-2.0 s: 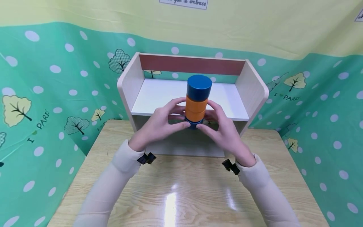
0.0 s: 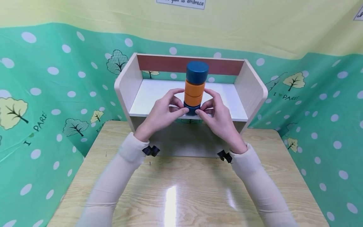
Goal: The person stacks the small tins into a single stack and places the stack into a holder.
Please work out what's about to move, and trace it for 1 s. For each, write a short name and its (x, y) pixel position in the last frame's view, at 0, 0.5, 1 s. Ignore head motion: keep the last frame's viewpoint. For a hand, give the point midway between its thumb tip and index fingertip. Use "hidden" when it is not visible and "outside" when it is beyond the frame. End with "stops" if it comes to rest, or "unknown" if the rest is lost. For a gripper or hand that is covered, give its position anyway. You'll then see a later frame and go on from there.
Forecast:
stack of blue and orange tins: (195, 90) (193, 84) (193, 80)

